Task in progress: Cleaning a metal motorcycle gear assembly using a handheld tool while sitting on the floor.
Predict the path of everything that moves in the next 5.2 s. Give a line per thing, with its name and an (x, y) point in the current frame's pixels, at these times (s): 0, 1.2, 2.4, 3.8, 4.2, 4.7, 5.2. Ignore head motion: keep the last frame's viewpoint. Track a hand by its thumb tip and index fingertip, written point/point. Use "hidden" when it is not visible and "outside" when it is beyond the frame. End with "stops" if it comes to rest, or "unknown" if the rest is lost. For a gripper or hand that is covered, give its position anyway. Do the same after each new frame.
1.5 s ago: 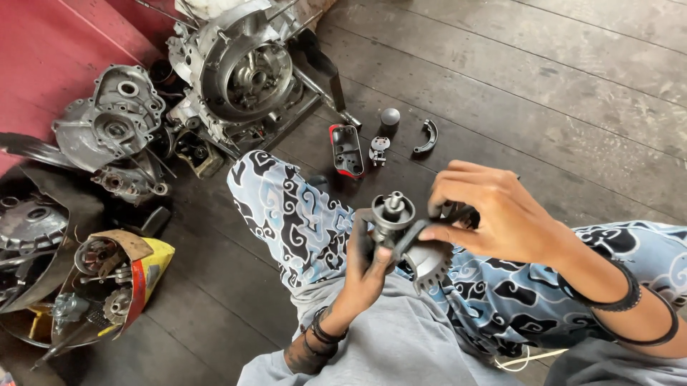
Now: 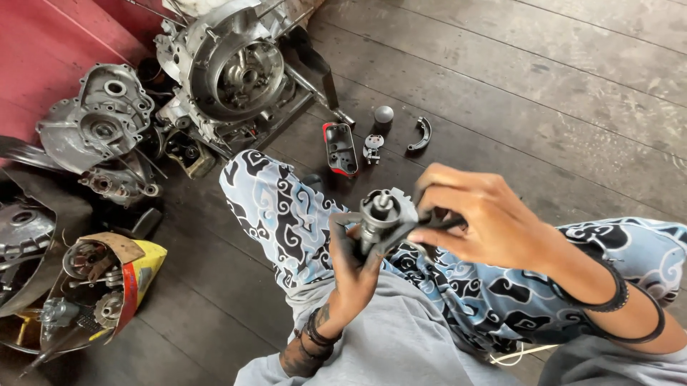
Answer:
metal toothed sector gear with shaft: (384, 227) (363, 248) (416, 269) (372, 238) (378, 249) (389, 252) (404, 254)
black-handled wire brush: (429, 221) (451, 211) (459, 237) (476, 196) (465, 212) (474, 203) (478, 200)
left hand: (383, 241)/(360, 225) (371, 230)/(390, 214) (395, 264)/(397, 232) (363, 256)/(356, 219) (368, 270)/(350, 220) (378, 268)/(354, 222) (413, 280)/(407, 238)
right hand: (414, 233)/(429, 222) (434, 235)/(447, 217) (433, 258)/(455, 244) (439, 244)/(448, 229) (431, 270)/(440, 251) (429, 252)/(444, 237) (432, 259)/(443, 234)

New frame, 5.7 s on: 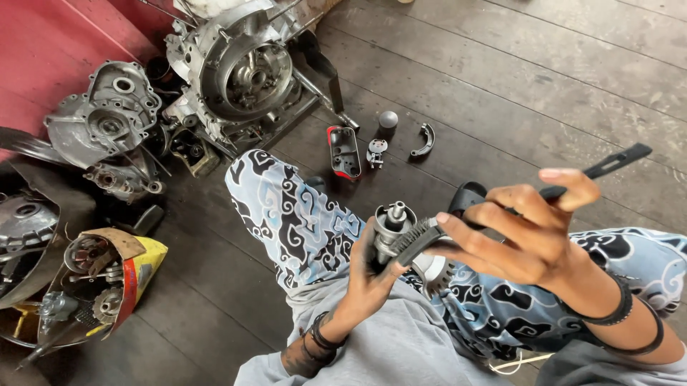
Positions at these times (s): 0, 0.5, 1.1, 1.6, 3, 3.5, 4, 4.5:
metal toothed sector gear with shaft: (410, 247) (407, 247) (368, 259) (386, 277) (411, 279) (395, 276) (402, 266) (385, 275)
black-handled wire brush: (513, 204) (519, 203) (475, 208) (460, 219) (458, 216) (459, 235) (481, 234) (474, 229)
left hand: (410, 263)/(403, 227) (388, 256)/(378, 219) (359, 241)/(388, 263) (378, 262)/(422, 255) (431, 296)/(381, 252) (381, 247)/(405, 236) (418, 302)/(392, 242) (393, 255)/(418, 241)
right hand: (424, 239)/(438, 223) (423, 237)/(441, 219) (434, 253)/(446, 225) (417, 268)/(430, 241) (420, 265)/(432, 244) (445, 253)/(450, 230) (452, 251)/(459, 233) (444, 258)/(452, 240)

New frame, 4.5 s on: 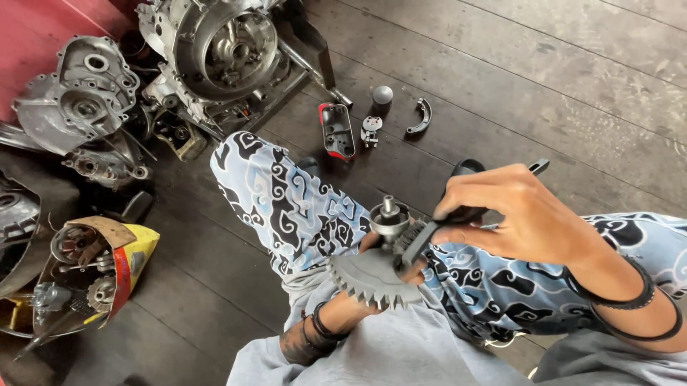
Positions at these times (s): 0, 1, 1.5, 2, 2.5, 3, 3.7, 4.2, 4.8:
metal toothed sector gear with shaft: (380, 257) (392, 266) (415, 263) (419, 264) (416, 264) (417, 272) (420, 231) (420, 224) (399, 216)
black-handled wire brush: (470, 210) (494, 204) (517, 198) (518, 205) (497, 209) (508, 208) (507, 191) (500, 207) (497, 193)
left hand: (387, 237)/(413, 222) (420, 277)/(410, 225) (388, 239)/(396, 224) (395, 238)/(414, 228) (387, 238)/(410, 230) (386, 245)/(402, 235) (400, 239)/(422, 230) (410, 246)/(425, 233) (419, 253)/(409, 220)
right hand: (439, 242)/(447, 223) (452, 240)/(460, 217) (459, 235)/(465, 215) (461, 237)/(487, 219) (447, 239)/(463, 230) (462, 242)/(481, 234) (462, 224)/(471, 201) (449, 241)/(467, 224) (443, 230)/(443, 214)

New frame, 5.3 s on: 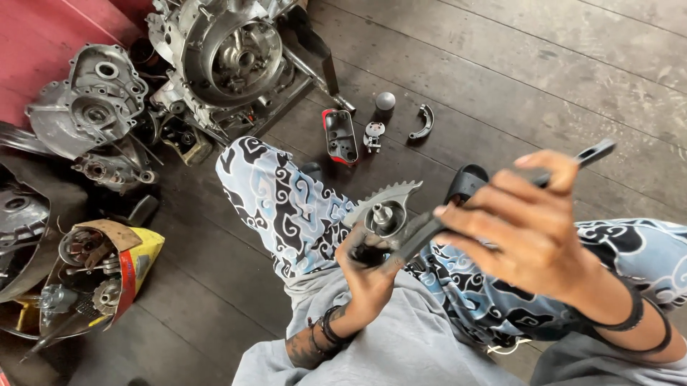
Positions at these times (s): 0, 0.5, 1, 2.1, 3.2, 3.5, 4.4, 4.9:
metal toothed sector gear with shaft: (381, 219) (377, 220) (379, 221) (393, 225) (416, 231) stops
black-handled wire brush: (499, 199) (509, 204) (516, 212) (495, 204) (512, 195) (499, 208) (517, 199) (508, 211)
left hand: (410, 255)/(393, 229) (404, 249)/(383, 235) (405, 253)/(386, 246) (418, 259)/(399, 225) (418, 282)/(392, 238) (414, 280)/(403, 233) (418, 281)/(394, 235) (419, 278)/(400, 230)
right hand: (433, 225)/(436, 217) (437, 225)/(441, 211) (437, 230)/(440, 219) (439, 241)/(443, 230) (450, 242)/(453, 230) (443, 260)/(448, 244) (445, 240)/(450, 230) (440, 258)/(442, 245)

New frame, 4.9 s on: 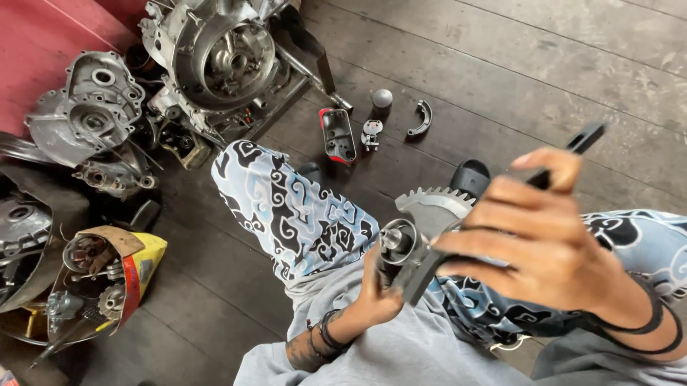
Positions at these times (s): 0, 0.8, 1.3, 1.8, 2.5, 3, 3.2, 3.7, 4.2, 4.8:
metal toothed sector gear with shaft: (416, 229) (411, 229) (421, 238) (424, 247) (446, 267) (464, 280) (461, 269) (444, 232) (425, 232) (401, 253)
black-handled wire brush: (500, 210) (484, 215) (553, 162) (483, 220) (528, 242) (499, 218) (490, 209) (470, 208) (467, 212) (432, 197)
left hand: (417, 280)/(396, 232) (425, 272)/(408, 233) (417, 270)/(419, 241) (403, 261)/(427, 240) (429, 280)/(403, 211) (400, 289)/(420, 247) (404, 278)/(417, 238) (388, 247)/(392, 229) (398, 263)/(415, 208) (417, 272)/(382, 225)
right hand: (434, 260)/(436, 246) (423, 263)/(422, 250) (499, 174)/(518, 156) (480, 298)/(439, 217) (473, 252)/(471, 241) (474, 206)/(456, 241) (464, 191)/(452, 227) (447, 188)/(440, 216) (431, 177)/(449, 217) (400, 196)/(435, 221)

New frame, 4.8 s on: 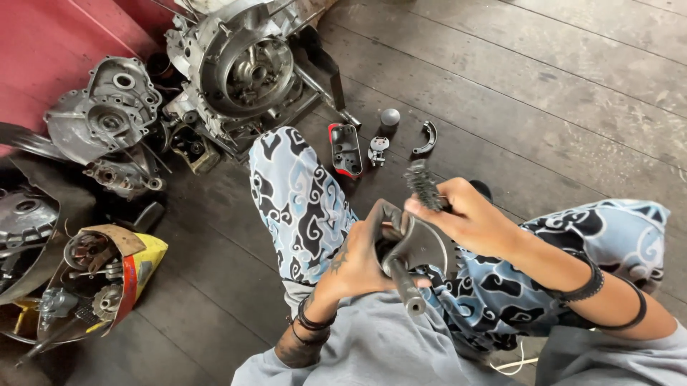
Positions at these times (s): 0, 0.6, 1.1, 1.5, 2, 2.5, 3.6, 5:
metal toothed sector gear with shaft: (408, 257) (412, 296) (404, 273) (409, 277) (414, 284) (420, 287) (414, 289) (413, 292)
black-handled wire brush: (440, 206) (418, 237) (497, 251) (466, 248) (462, 254) (469, 266) (455, 265) (473, 251)
left hand: (423, 277)/(391, 230) (393, 327)/(406, 291) (415, 303)/(408, 265) (404, 301)/(394, 284) (424, 313)/(426, 261) (421, 313)/(421, 261) (418, 290)/(416, 267) (414, 317)/(408, 282)
right hand: (410, 203)/(442, 229) (400, 239)/(403, 235) (475, 261)/(482, 253) (414, 274)/(431, 257) (412, 285)/(430, 261) (419, 296)/(447, 279) (403, 296)/(440, 276) (438, 264)/(467, 247)

